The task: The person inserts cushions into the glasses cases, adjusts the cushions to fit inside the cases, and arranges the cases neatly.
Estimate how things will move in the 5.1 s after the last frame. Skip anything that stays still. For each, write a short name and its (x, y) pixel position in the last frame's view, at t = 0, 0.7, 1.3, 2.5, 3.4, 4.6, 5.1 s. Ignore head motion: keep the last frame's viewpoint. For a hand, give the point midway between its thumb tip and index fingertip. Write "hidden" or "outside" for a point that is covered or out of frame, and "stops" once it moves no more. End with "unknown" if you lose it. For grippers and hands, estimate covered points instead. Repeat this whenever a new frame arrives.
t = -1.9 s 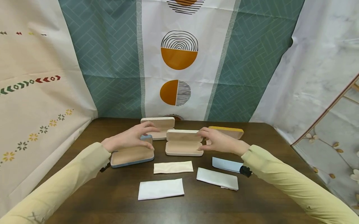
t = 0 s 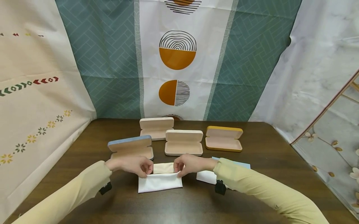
white folded cloth: (160, 182) (162, 156) (159, 154) (133, 156) stops
left hand: (145, 176) (144, 157) (145, 154) (118, 158) (116, 158) (108, 143) (110, 142)
right hand: (176, 175) (177, 151) (174, 151) (149, 152) (146, 152) (146, 137) (146, 137)

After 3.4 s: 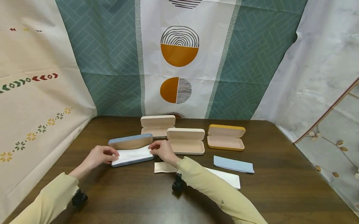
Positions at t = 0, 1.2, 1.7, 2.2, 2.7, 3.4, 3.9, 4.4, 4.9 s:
left hand: (117, 157) (109, 142) (111, 141) (113, 141) (113, 144) (113, 145) (114, 145) (115, 149) (113, 149)
right hand: (147, 151) (147, 136) (147, 135) (147, 135) (146, 138) (146, 143) (147, 144) (148, 147) (147, 147)

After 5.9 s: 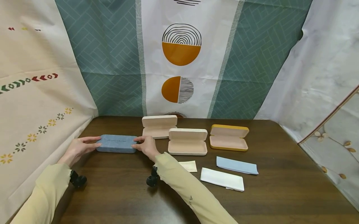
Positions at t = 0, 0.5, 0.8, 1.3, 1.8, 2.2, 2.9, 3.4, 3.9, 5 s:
pale yellow folded cloth: (188, 166) (188, 166) (188, 166) (188, 166) (188, 166) (188, 166) (176, 168) (176, 168) (176, 164) (187, 147)
left hand: (97, 141) (97, 140) (100, 133) (134, 135) (167, 150) (168, 161) (162, 165) (159, 168) (159, 164) (171, 144)
right hand: (130, 144) (132, 140) (141, 132) (163, 133) (185, 145) (192, 158) (189, 167) (189, 166) (190, 163) (201, 146)

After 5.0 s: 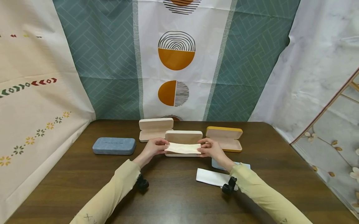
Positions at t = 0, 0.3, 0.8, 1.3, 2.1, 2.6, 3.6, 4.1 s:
left hand: (167, 146) (168, 146) (167, 146) (167, 147) (164, 138) (166, 131) stops
right hand: (196, 147) (198, 146) (196, 147) (196, 149) (201, 137) (200, 132) stops

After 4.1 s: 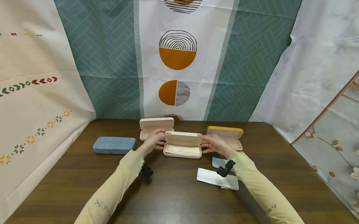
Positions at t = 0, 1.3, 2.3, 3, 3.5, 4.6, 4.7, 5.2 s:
left hand: (167, 133) (166, 138) (166, 140) (166, 141) (166, 141) (166, 143) (166, 143) (165, 149)
right hand: (198, 137) (198, 141) (197, 142) (197, 143) (197, 144) (197, 145) (197, 145) (196, 149)

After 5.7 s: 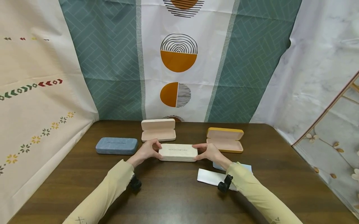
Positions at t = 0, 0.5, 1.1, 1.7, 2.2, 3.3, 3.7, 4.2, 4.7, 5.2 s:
cream glasses case: (178, 152) (156, 161) (132, 164) (108, 166) (103, 166) stops
left hand: (159, 153) (138, 162) (114, 166) (88, 168) (82, 168) (144, 140) (172, 143) (198, 149) (211, 157) (213, 160)
right hand: (191, 152) (173, 159) (152, 164) (127, 167) (122, 167) (183, 144) (205, 144) (225, 150) (239, 160) (245, 168)

